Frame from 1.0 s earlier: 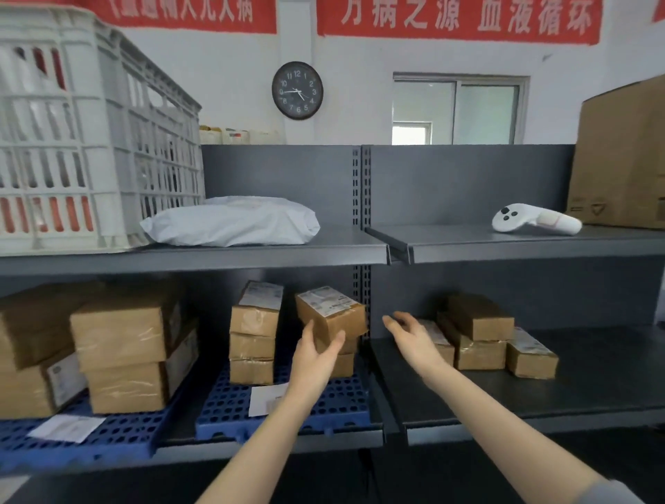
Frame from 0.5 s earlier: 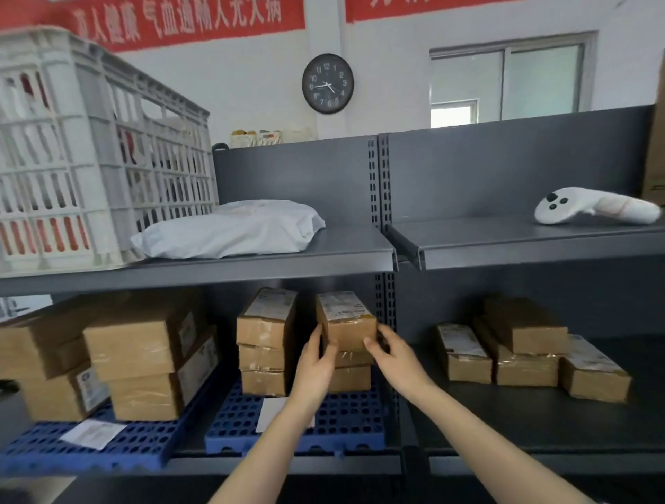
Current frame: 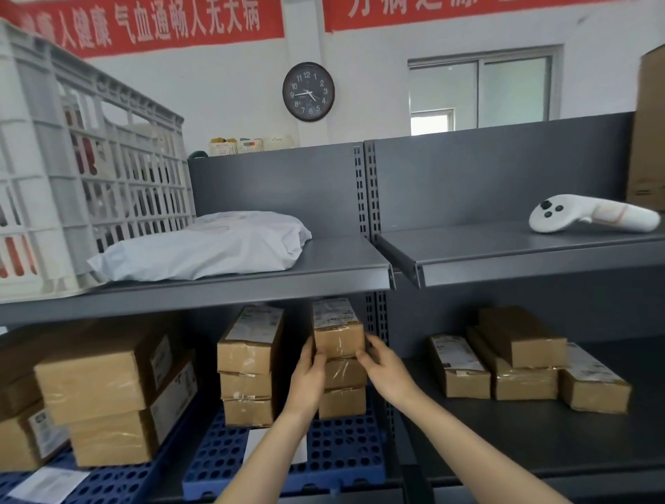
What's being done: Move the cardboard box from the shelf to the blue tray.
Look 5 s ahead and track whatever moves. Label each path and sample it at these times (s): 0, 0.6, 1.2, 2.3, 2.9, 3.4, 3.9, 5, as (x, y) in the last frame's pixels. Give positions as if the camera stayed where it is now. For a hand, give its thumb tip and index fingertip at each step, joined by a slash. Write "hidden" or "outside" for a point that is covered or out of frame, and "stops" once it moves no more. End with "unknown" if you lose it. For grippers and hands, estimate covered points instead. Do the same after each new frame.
left hand: (323, 345)/(317, 329) (324, 377)/(317, 349) (316, 376)/(302, 347) (304, 398)/(285, 380) outside outside outside outside/(7, 371)
right hand: (355, 350)/(355, 331) (343, 395)/(342, 359) (335, 401)/(342, 360) (362, 381)/(374, 348) outside/(246, 433) outside outside outside/(45, 378)

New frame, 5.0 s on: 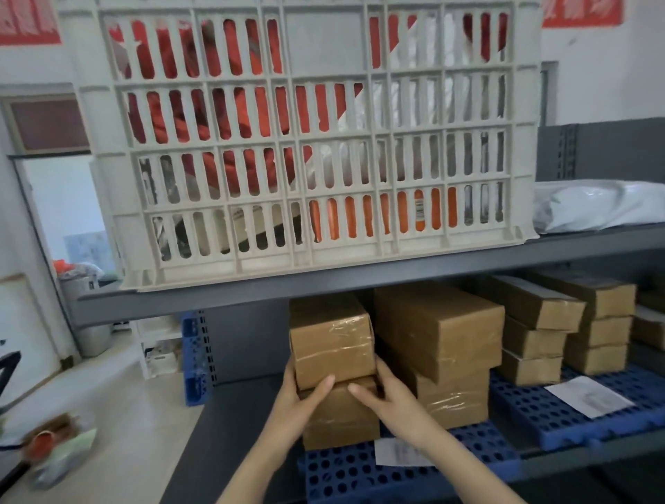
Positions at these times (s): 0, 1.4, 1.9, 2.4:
left hand: (335, 372)/(306, 346) (397, 450)/(361, 398) (478, 376)/(419, 343) (454, 374)/(407, 341)
right hand: (347, 382)/(356, 349) (467, 435)/(455, 390) (537, 380)/(528, 337) (481, 380)/(480, 331)

